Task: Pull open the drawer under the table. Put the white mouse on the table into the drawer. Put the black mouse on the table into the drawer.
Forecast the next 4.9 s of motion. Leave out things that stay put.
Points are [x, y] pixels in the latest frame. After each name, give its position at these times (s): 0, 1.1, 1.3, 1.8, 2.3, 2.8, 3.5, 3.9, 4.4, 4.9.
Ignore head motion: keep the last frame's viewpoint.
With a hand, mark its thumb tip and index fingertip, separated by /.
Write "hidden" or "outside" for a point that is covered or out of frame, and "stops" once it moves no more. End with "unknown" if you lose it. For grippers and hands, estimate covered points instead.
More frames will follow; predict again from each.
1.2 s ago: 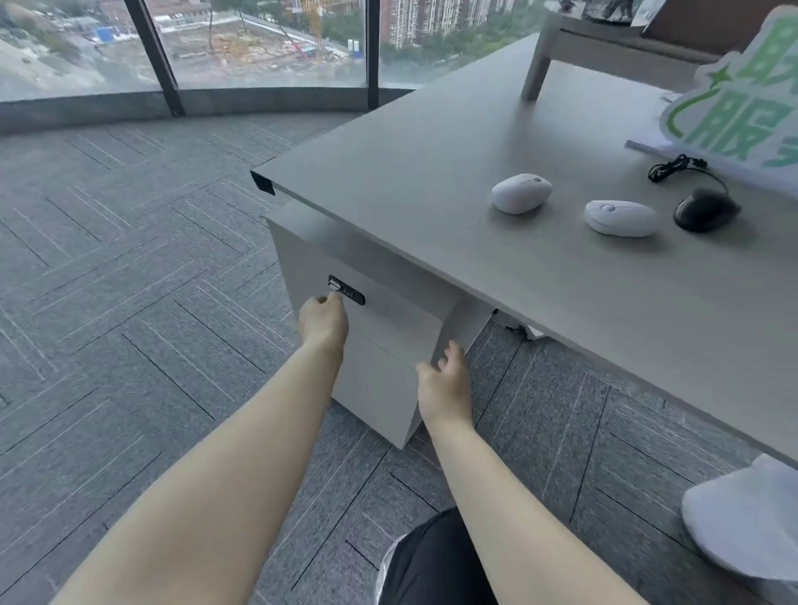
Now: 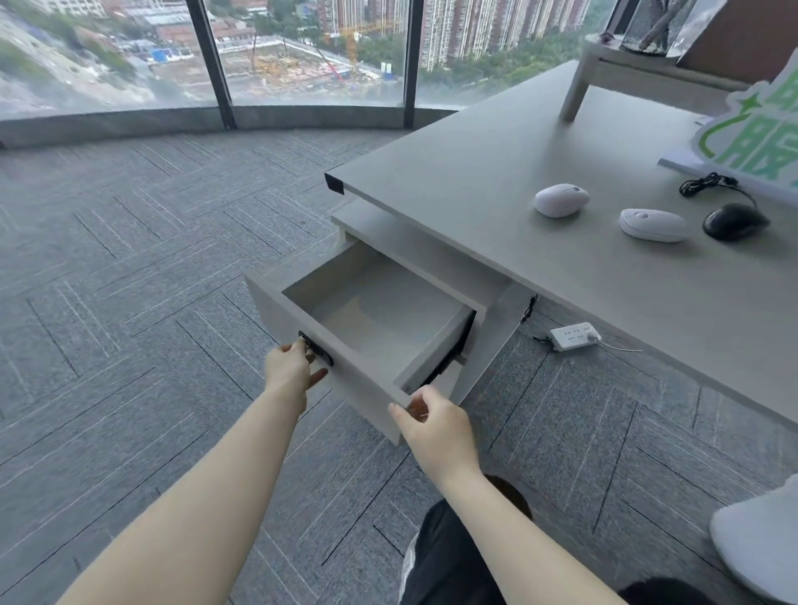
grey cabinet drawer: [365, 324] [313, 348] stops
rounded white wireless mouse: [561, 201] [561, 201] [561, 201] [568, 199] [443, 215] [321, 326] hidden hidden hidden hidden
flat white wireless mouse: [653, 225] [653, 225] [653, 225] [646, 224] [558, 213] [385, 307] hidden hidden hidden hidden
left hand: [301, 343]/[302, 346] [361, 306]/[370, 298] [523, 252]/[517, 235] [579, 213]/[569, 185] [460, 226]/[439, 197] [339, 329]/[306, 322] [355, 301]/[325, 305] [512, 215]/[512, 210] [790, 272]/[764, 228] [771, 240]/[764, 217]
right hand: [393, 401]/[410, 417] [477, 347]/[468, 354] [633, 259]/[632, 234] [638, 235]/[636, 202] [543, 221]/[548, 191] [377, 317]/[384, 289] [398, 308]/[399, 298] [605, 215]/[585, 208] outside outside

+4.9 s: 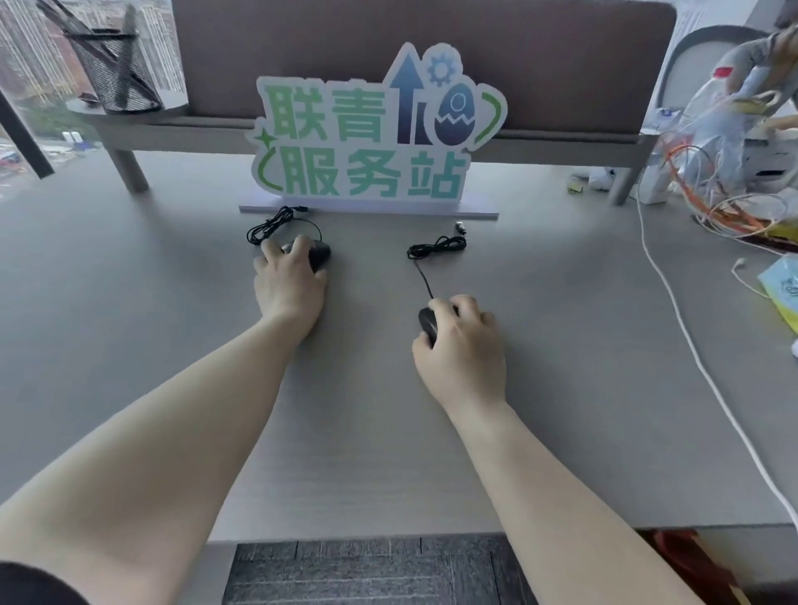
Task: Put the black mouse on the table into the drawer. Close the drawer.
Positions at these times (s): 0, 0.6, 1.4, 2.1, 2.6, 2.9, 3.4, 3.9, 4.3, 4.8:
small black wired mouse: [307, 258] [131, 296] hidden outside outside outside outside outside outside hidden
large black wired mouse: [435, 327] [287, 314] outside outside outside outside outside outside outside hidden
left hand: [321, 271]/[308, 250] [131, 320]/[88, 273] unknown
right hand: [435, 343]/[435, 327] [266, 333]/[268, 287] outside outside outside outside outside outside outside outside/[56, 522]

